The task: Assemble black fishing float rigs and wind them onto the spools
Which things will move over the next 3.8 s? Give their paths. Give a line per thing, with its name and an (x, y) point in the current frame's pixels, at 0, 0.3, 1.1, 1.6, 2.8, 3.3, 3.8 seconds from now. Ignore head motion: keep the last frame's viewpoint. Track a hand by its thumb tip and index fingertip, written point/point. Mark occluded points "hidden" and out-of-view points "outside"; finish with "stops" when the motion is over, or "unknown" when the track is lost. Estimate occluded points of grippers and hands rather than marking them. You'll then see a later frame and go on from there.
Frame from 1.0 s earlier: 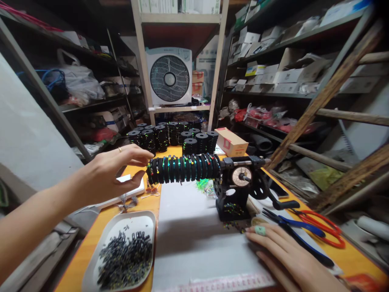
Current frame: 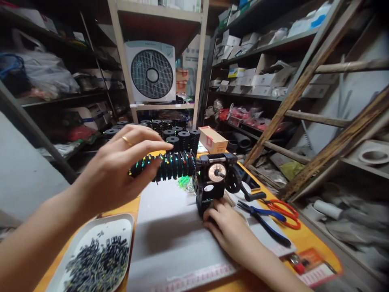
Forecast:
stack of black spools with green rigs: (167, 166) (167, 166) (179, 163) (181, 163) (165, 163) (159, 169) (158, 168)
black winding machine crank handle: (257, 196) (257, 196) hidden hidden (251, 188) (253, 199) (243, 159)
left hand: (160, 164)/(174, 149) (191, 182)/(200, 149) (192, 173)/(193, 153) (191, 173)/(192, 153) (169, 155)/(169, 135) (117, 162)/(124, 156) (117, 153)/(124, 152)
right hand: (209, 220)/(206, 222) (214, 220)/(207, 226) (204, 153)/(203, 150) (203, 155)/(201, 154) (251, 184)/(240, 163) (265, 200)/(252, 194) (249, 161)/(242, 158)

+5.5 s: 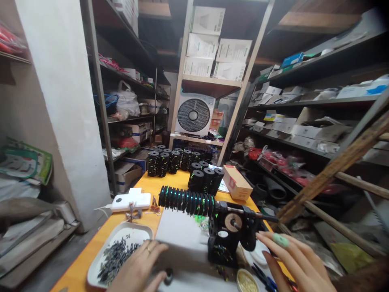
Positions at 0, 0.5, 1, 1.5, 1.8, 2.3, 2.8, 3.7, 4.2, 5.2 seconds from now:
stack of black spools with green rigs: (187, 201) (187, 201) (170, 197) (131, 162) (177, 164) (182, 160) (184, 162) (185, 160) hidden hidden
stack of black spools with green rigs: (195, 170) (195, 170) (195, 170) (195, 170) (195, 170) (195, 170) (195, 170) (192, 173) (181, 160) (146, 187)
left hand: (158, 270)/(167, 249) (148, 206)/(149, 197) (142, 202)/(142, 193) unknown

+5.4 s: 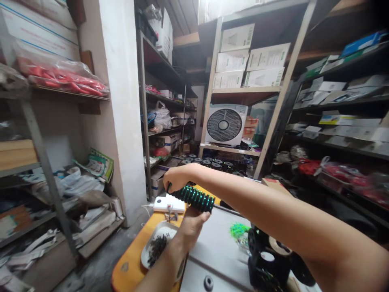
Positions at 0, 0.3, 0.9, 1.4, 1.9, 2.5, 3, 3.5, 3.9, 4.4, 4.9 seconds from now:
stack of black spools with green rigs: (191, 196) (218, 208) (222, 209) (222, 210) (215, 205) (215, 208) (216, 205) (218, 205) (214, 206) (220, 208) (222, 208)
left hand: (211, 210)/(209, 198) (244, 223)/(238, 207) (180, 214)/(178, 211) (200, 199)/(203, 192) (201, 198)/(203, 198) (204, 194)/(203, 196) (202, 204)/(202, 197) (205, 207)/(206, 195) stops
right hand: (168, 196)/(165, 191) (193, 207)/(191, 205) (195, 190)/(188, 192) (204, 193)/(198, 181) (206, 213)/(206, 194) (204, 215)/(206, 196) (205, 212)/(206, 196) (213, 212)/(211, 191) (211, 215)/(209, 196) (206, 201)/(208, 202) (211, 214)/(206, 200)

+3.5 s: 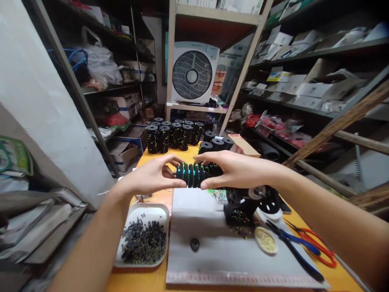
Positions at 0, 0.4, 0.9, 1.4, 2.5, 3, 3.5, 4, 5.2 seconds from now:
left hand: (188, 184)/(184, 166) (187, 183)/(184, 169) (187, 184)/(185, 167) (187, 182)/(184, 169) (188, 183)/(185, 170) (193, 178)/(185, 168) (195, 181)/(189, 168) (193, 181)/(188, 168) (200, 181)/(194, 168)
right hand: (199, 187)/(191, 160) (194, 188)/(190, 167) (188, 176)/(189, 173) (194, 187)/(187, 173) (191, 185)/(188, 166) (195, 190)/(188, 164) unknown

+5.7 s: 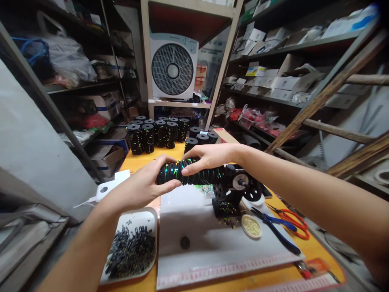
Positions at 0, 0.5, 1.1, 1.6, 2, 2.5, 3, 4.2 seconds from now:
stack of black spools with green rigs: (191, 174) (192, 172) (190, 173) (196, 172) (198, 174) (202, 172) (201, 173) (199, 173)
left hand: (182, 180)/(178, 165) (188, 181)/(184, 162) (186, 180)/(183, 163) (196, 175)/(185, 167) (193, 182)/(183, 163) (202, 172)/(187, 165) (204, 179)/(195, 163) (205, 175)/(199, 167)
right hand: (183, 175)/(184, 174) (190, 158)/(182, 161) (196, 185)/(187, 165) (196, 186)/(187, 164) (208, 161)/(195, 156) (213, 152)/(201, 154) (210, 162)/(200, 164) (216, 186)/(204, 169)

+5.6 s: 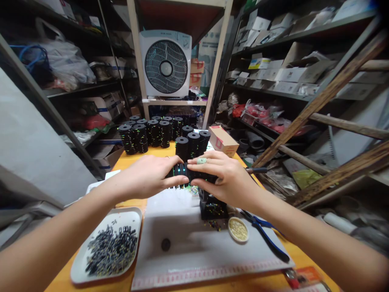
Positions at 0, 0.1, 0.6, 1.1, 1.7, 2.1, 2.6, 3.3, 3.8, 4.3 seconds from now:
stack of black spools with green rigs: (180, 173) (180, 173) (181, 173) (182, 174) (166, 177) (159, 180) (156, 181) (162, 179) stops
left hand: (189, 179)/(182, 169) (190, 179)/(183, 168) (193, 182)/(187, 164) (192, 182)/(186, 165) (122, 128)/(156, 131) (99, 128)/(135, 121) (133, 165)/(133, 152) (139, 179)/(143, 166) (142, 183)/(148, 170) (143, 174)/(147, 167)
right hand: (193, 181)/(186, 171) (194, 183)/(187, 173) (196, 174)/(190, 161) (194, 169)/(186, 161) (184, 158)/(179, 158) (130, 182)/(132, 172) (131, 184)/(129, 170) (138, 180)/(144, 175) (139, 180)/(148, 168) (138, 180)/(151, 170)

